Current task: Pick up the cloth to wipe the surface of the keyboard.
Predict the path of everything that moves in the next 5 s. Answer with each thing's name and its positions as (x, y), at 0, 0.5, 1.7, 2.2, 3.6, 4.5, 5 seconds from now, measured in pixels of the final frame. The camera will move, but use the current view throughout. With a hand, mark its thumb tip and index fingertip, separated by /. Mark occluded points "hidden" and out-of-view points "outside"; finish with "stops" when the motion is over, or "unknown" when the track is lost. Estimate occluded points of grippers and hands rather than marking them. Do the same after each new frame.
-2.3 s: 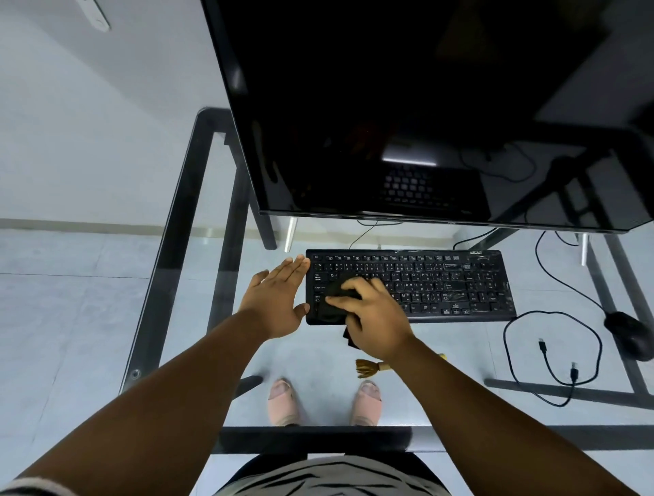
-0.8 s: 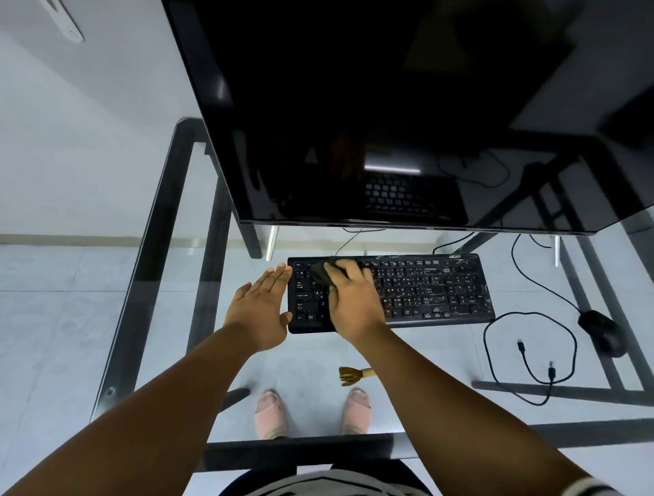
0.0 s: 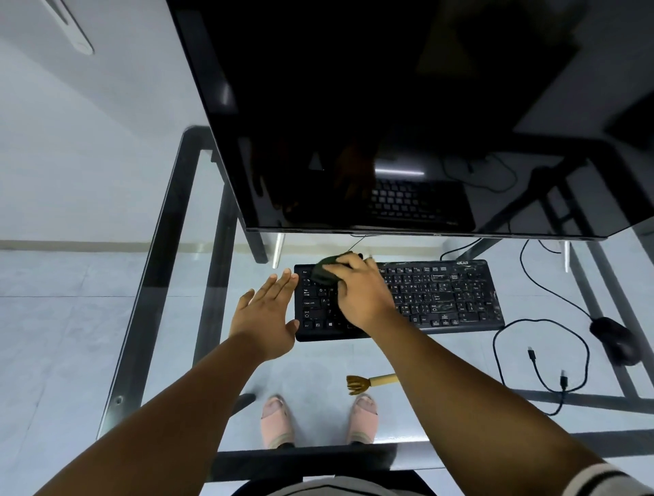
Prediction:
dark green cloth: (329, 271) (324, 272) (384, 271) (408, 270) (408, 283) (456, 269) (475, 270)
left hand: (295, 314)/(292, 269) (293, 313)/(275, 271) (349, 334)/(330, 260) (347, 336)/(332, 258) (349, 338)/(334, 261) (404, 327)/(381, 256) (404, 327)/(381, 257)
right hand: (345, 280)/(326, 263) (340, 287)/(314, 274) (398, 282)/(384, 259) (424, 281)/(410, 259) (425, 296)/(411, 274) (470, 279)/(459, 260) (492, 285)/(481, 265)

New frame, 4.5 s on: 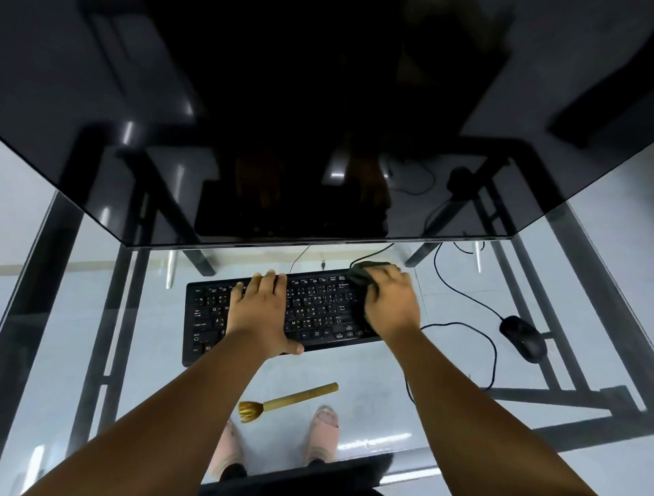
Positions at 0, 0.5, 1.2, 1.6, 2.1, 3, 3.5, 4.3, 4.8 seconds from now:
dark green cloth: (364, 277) (384, 278) (365, 288) (354, 299) (345, 295) (346, 311) (325, 314) (285, 344) (279, 333)
left hand: (304, 344)/(282, 269) (305, 343)/(283, 270) (306, 344)/(284, 269) (306, 344)/(283, 269) (305, 343)/(281, 268) (296, 342)/(255, 283) (294, 346)/(256, 283) (236, 362)/(199, 288) (226, 368)/(197, 287)
right hand: (377, 287)/(367, 267) (399, 292)/(390, 271) (381, 297)/(368, 278) (374, 310)/(357, 290) (360, 308)/(350, 285) (363, 329)/(334, 318) (338, 322)/(309, 319) (277, 336)/(278, 321) (291, 335)/(271, 325)

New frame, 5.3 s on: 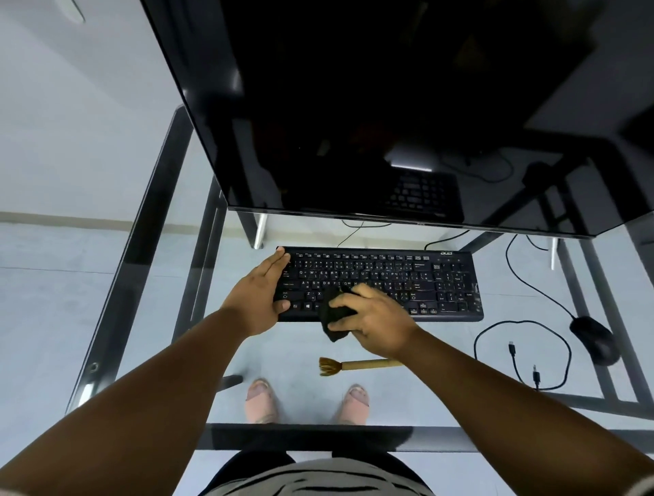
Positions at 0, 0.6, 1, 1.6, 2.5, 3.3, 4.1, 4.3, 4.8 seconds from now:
dark green cloth: (334, 312) (317, 312) (295, 315) (324, 313) (410, 326) (465, 330) (464, 313) (458, 276) (455, 302)
left hand: (287, 302)/(286, 251) (274, 299)/(273, 254) (270, 298)/(273, 255) (270, 298)/(272, 254) (346, 323)/(331, 242) (374, 326)/(364, 241) (377, 327)/(368, 241) stops
right hand: (350, 323)/(332, 326) (334, 326)/(314, 325) (312, 321)/(291, 321) (341, 323)/(318, 322) (418, 328)/(409, 312) (477, 322)/(475, 304) (479, 300)/(473, 287) (471, 264)/(467, 255) (465, 296)/(457, 281)

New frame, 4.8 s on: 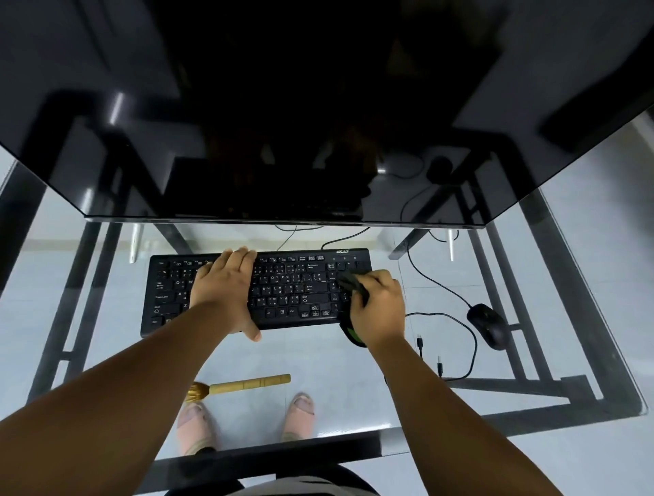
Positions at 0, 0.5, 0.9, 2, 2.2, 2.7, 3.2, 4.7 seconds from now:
dark green cloth: (350, 302) (336, 308) (333, 311) (309, 302) (309, 301) (292, 304) (312, 292) (328, 300)
right hand: (360, 295)/(352, 280) (345, 301)/(336, 286) (344, 304)/(337, 292) (323, 301)/(314, 289) (323, 297)/(314, 285) (305, 295)/(296, 283) (329, 288)/(318, 275) (344, 309)/(320, 300)

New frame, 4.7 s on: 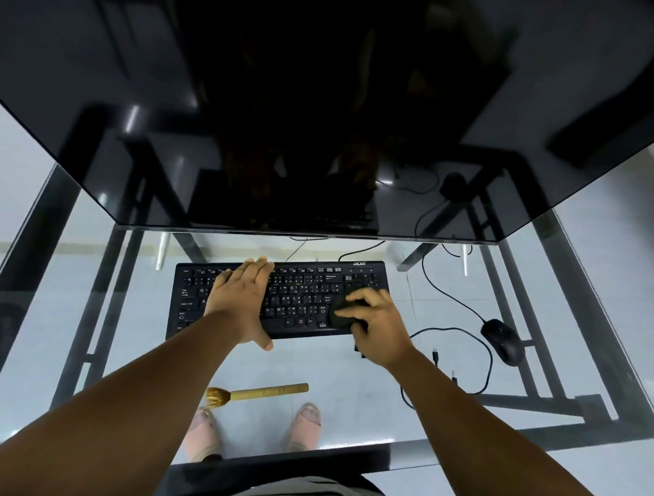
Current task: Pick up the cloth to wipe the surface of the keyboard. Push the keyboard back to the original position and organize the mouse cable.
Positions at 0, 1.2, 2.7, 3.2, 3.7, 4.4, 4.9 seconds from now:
dark green cloth: (345, 312) (352, 318) (268, 307) (237, 326) (273, 325) (295, 318) (290, 320)
left hand: (276, 344)/(270, 256) (275, 344)/(270, 257) (217, 339)/(185, 257) (189, 350)/(180, 259) (189, 327)/(171, 273) (218, 301)/(223, 296) (276, 320)/(280, 305)
right hand: (362, 321)/(338, 311) (372, 334)/(347, 336) (280, 311)/(256, 299) (245, 338)/(217, 337) (280, 332)/(263, 288) (299, 313)/(292, 297) (306, 321)/(311, 310)

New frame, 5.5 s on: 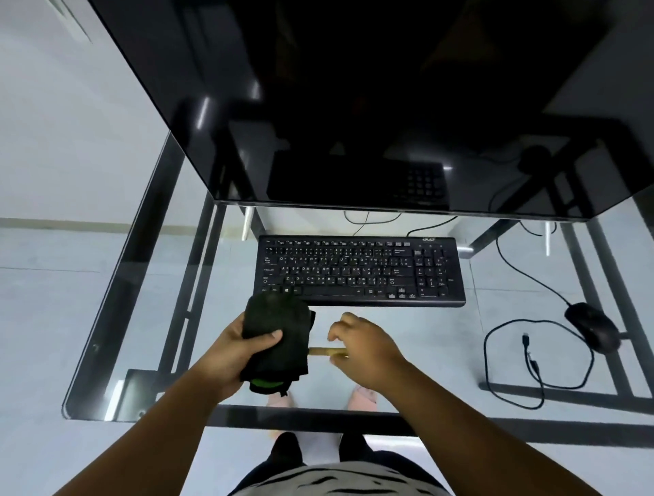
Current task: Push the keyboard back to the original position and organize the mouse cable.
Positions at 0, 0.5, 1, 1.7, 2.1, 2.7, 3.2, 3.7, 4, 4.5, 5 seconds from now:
dark green cloth: (278, 342) (302, 354) (298, 357) (299, 347) stops
black keyboard: (359, 270) (359, 270) (359, 270) (348, 272) (353, 274) (355, 239) (352, 233) stops
wooden-handled brush: (323, 352) (354, 355) (350, 357) stops
left hand: (281, 335)/(283, 311) (304, 355)/(308, 325) (303, 361)/(275, 336) (273, 259)/(246, 255) (268, 259)/(270, 275) (276, 222)/(275, 228) (298, 237)/(280, 228) (290, 256)/(262, 224) (317, 247)/(292, 217) (431, 268)/(408, 232) (460, 279)/(437, 243)
right hand: (331, 351)/(329, 335) (347, 355)/(361, 352) (336, 358)/(358, 353) (420, 247)/(431, 238) (453, 272)/(457, 277) (455, 241)/(448, 243) (429, 234)/(433, 236) (412, 262)/(442, 235) (430, 246)/(464, 229) (537, 281)/(551, 253) (584, 335)/(594, 307)

